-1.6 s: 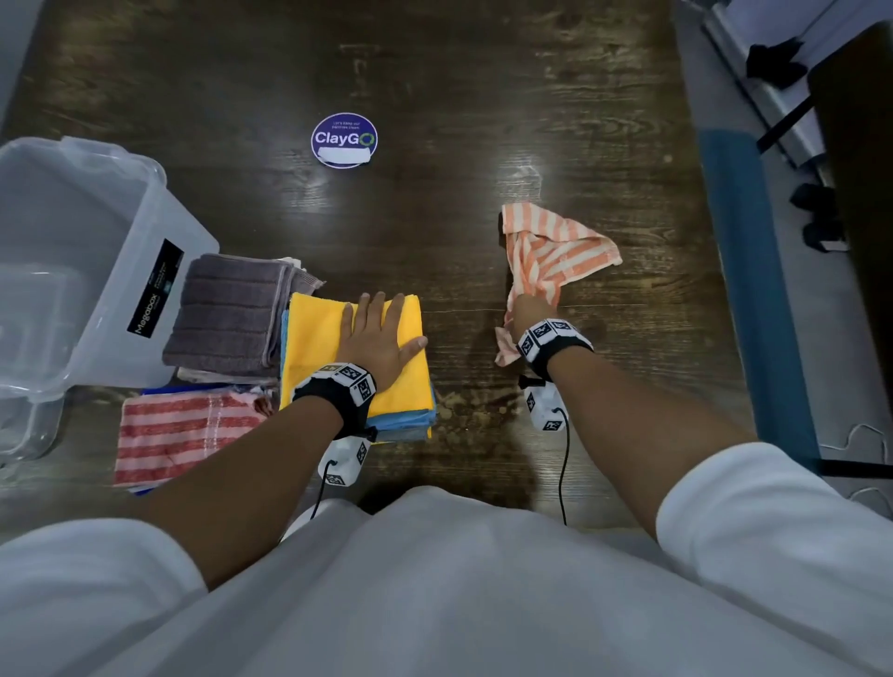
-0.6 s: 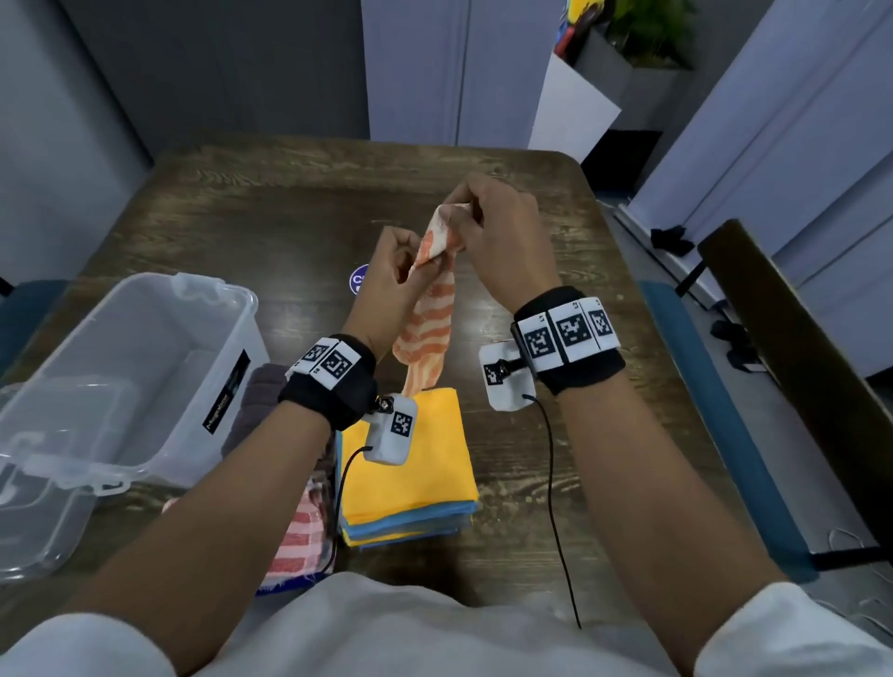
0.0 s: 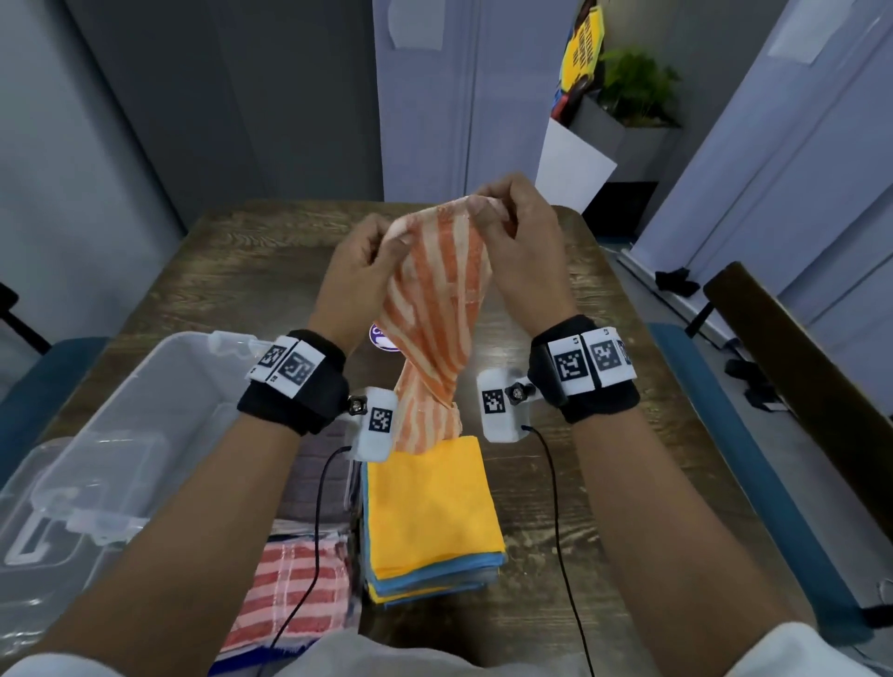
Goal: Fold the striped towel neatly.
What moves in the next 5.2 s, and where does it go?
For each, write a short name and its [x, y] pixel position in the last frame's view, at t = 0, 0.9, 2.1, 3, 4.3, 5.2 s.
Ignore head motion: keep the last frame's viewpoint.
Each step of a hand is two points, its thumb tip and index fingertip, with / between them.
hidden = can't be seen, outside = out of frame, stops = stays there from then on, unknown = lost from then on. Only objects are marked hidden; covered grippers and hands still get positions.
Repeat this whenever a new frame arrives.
orange and white striped towel: [434, 314] [427, 383] [407, 370] [386, 340] [380, 314] [422, 353]
left hand: [409, 236]/[407, 253] [432, 257]/[424, 264] [399, 250]/[430, 250] [391, 219]/[392, 205] [331, 203]/[338, 219] [358, 280]/[350, 262]
right hand: [473, 201]/[477, 212] [453, 215]/[431, 225] [475, 431]/[472, 448] [443, 337]/[424, 319] [426, 358]/[436, 378] [477, 289]/[480, 281]

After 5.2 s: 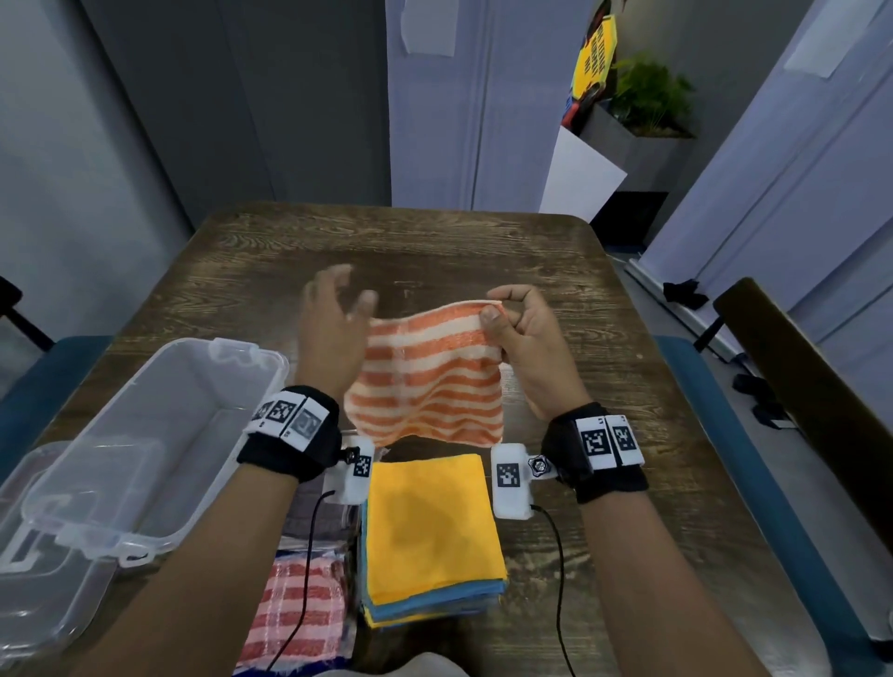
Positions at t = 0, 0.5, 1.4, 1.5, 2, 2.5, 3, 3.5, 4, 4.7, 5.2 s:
orange and white striped towel: [427, 374] [456, 408] [416, 355] [422, 348] [442, 397] [456, 407] [467, 396] [442, 373] [467, 396] [396, 397] [326, 467]
left hand: [363, 295]/[355, 276] [461, 323]/[454, 326] [328, 244]/[328, 257] [335, 252]/[334, 267] [405, 316]/[410, 322] [463, 351]/[459, 346] [461, 345]/[460, 335] [408, 305]/[420, 320] [478, 324]/[463, 332] [352, 300]/[339, 320] [240, 433]/[234, 456]
right hand: [486, 310]/[490, 301] [486, 311]/[480, 327] [515, 342]/[512, 351] [522, 337]/[522, 346] [487, 342]/[482, 352] [472, 355]/[468, 362] [511, 325]/[480, 346] [482, 352]/[479, 346] [492, 311]/[481, 334] [444, 416]/[438, 424] [396, 419]/[404, 434]

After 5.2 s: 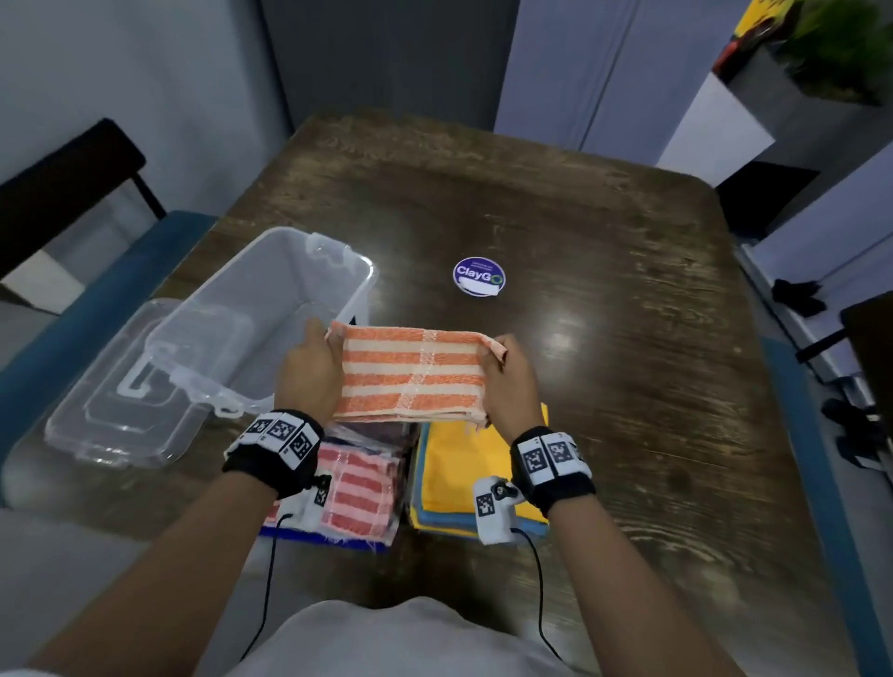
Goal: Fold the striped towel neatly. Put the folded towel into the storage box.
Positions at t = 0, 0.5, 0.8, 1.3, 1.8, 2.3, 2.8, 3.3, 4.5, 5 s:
orange and white striped towel: [413, 374] [342, 472] [337, 487] [329, 486] [334, 486] [333, 493] [344, 503] stops
clear plastic storage box: [265, 318] [265, 318] [265, 318] [265, 318] [265, 318] [265, 318] [257, 314] [263, 295] [636, 399] [630, 431]
left hand: [336, 324]/[326, 344] [261, 442]/[253, 454] [259, 446]/[250, 460] [272, 449]/[259, 440] [318, 482]/[308, 443] [312, 461]/[311, 434] [325, 341]/[319, 328] [285, 356]/[299, 336] [555, 382]/[586, 392] [535, 389]/[562, 385]
right hand: [483, 347]/[488, 363] [391, 430]/[389, 427] [380, 458]/[380, 430] [346, 466]/[345, 445] [322, 502]/[332, 453] [324, 487]/[324, 449] [371, 381]/[366, 389] [382, 339]/[388, 333] [712, 434]/[739, 381] [568, 449]/[575, 466]

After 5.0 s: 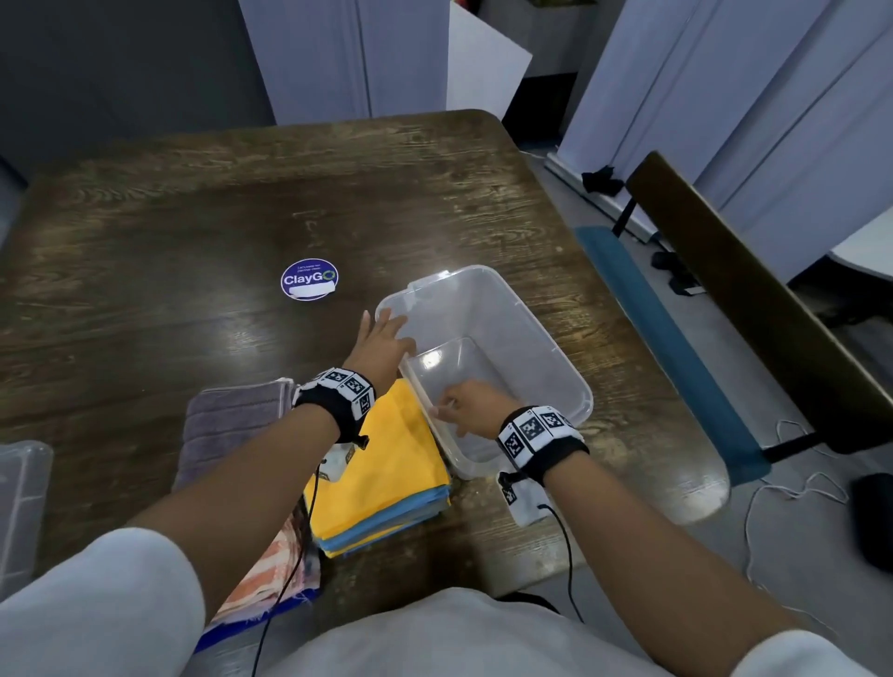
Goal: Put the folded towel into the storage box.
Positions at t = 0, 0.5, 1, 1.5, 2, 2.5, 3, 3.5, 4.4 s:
clear plastic lid with white handle: [20, 510] [20, 510] [20, 510] [20, 510] outside [103, 475] [126, 452] [118, 454] [118, 454]
stack of yellow and blue cloths: [382, 472] [382, 472] [382, 472] [382, 472] [382, 472] [382, 472] [382, 472] [357, 466] [362, 476]
left hand: [389, 368]/[413, 352] [390, 340]/[387, 316] [375, 361]/[367, 332] [149, 451]/[155, 439] [42, 536]/[14, 530] [140, 458]/[147, 449] [169, 435]/[175, 426] [330, 416]/[323, 391] [332, 460]/[338, 425]
right hand: [433, 410]/[447, 421] [421, 408]/[425, 387] [406, 395]/[404, 364] [219, 475]/[202, 444] [231, 513]/[213, 466] [235, 515]/[215, 467] [250, 449]/[237, 435] [362, 421]/[356, 385] [360, 458]/[385, 381]

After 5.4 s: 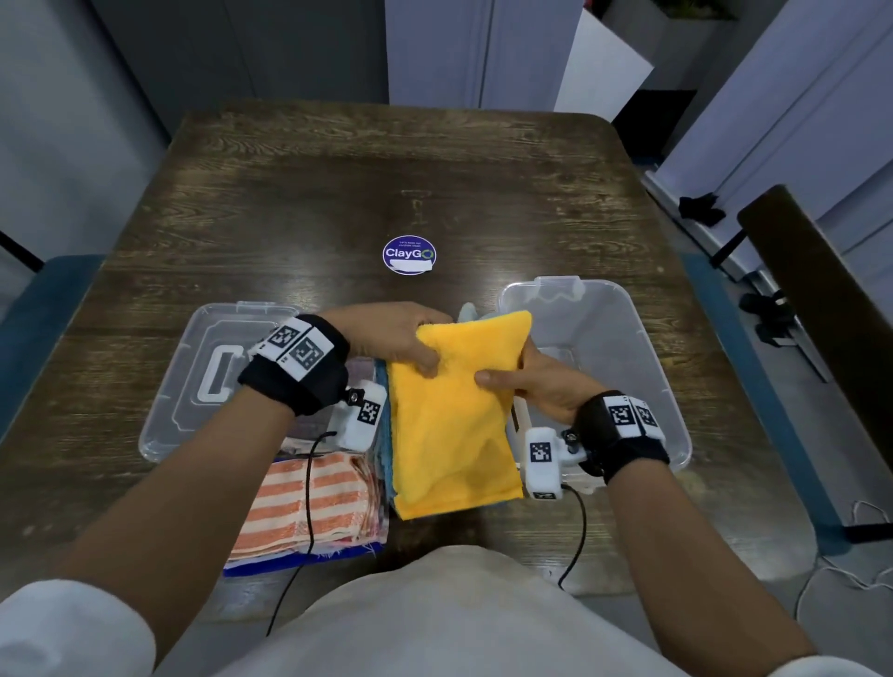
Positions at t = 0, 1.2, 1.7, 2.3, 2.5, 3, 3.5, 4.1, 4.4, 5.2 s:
clear plastic storage box: [597, 363] [597, 363] [597, 363] [597, 363] [597, 363] [582, 371] stops
stack of yellow and blue cloths: [453, 413] [605, 366] [587, 401] [578, 418] [587, 415] [563, 412] [563, 410] [561, 420] [557, 433] [565, 414]
left hand: [441, 373]/[452, 357] [581, 355]/[557, 288] [588, 418]/[538, 351] [536, 435]/[515, 401] [544, 376]/[543, 359] [520, 371]/[514, 341] [517, 370]/[515, 341] [513, 366]/[513, 342] [515, 366]/[513, 331] [518, 366]/[514, 333]
right hand: [475, 377]/[487, 324] [612, 346]/[641, 313] [606, 391]/[603, 351] [622, 406]/[594, 396] [613, 394]/[590, 381] [567, 464]/[521, 436] [553, 457]/[537, 465] [570, 426]/[518, 360] [574, 452]/[526, 380] [540, 446]/[510, 394]

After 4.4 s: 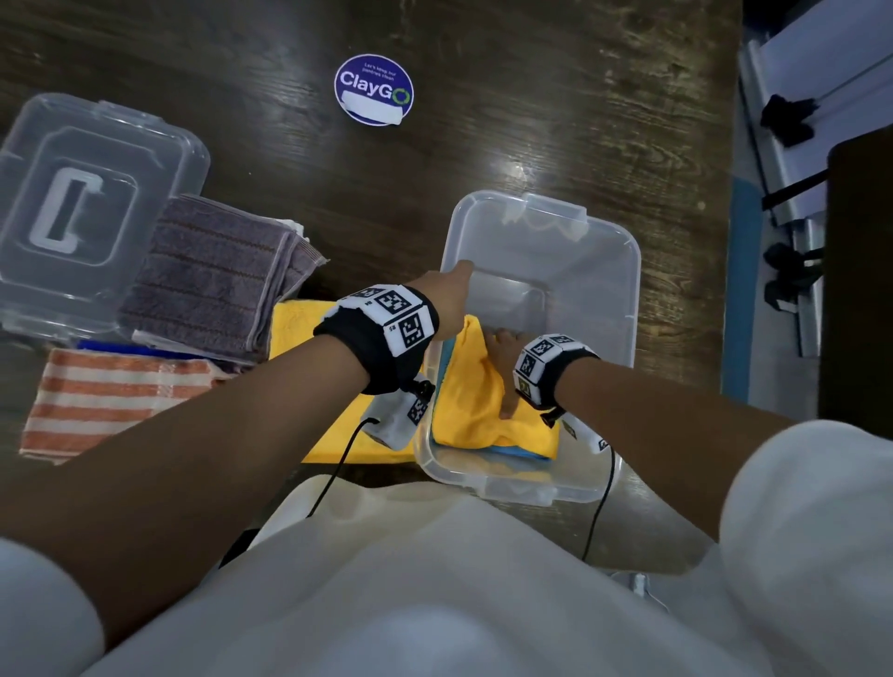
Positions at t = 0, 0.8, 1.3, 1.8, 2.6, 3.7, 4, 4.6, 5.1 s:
stack of yellow and blue cloths: [488, 394] [500, 382] [501, 379] [500, 379] [500, 393] stops
left hand: [452, 314]/[468, 261] [456, 317]/[469, 264] [449, 312]/[466, 262] [456, 313]/[471, 263] [374, 339]/[370, 291] [348, 382]/[345, 396] [323, 319]/[331, 290] [331, 334]/[325, 305] [329, 334]/[326, 304]
right hand: [499, 419]/[476, 317] [460, 408]/[446, 336] [495, 438]/[502, 415] [489, 437]/[503, 425] [459, 423]/[471, 431] [367, 367]/[370, 322] [359, 407]/[360, 397] [356, 439]/[359, 390] [345, 455]/[349, 412]

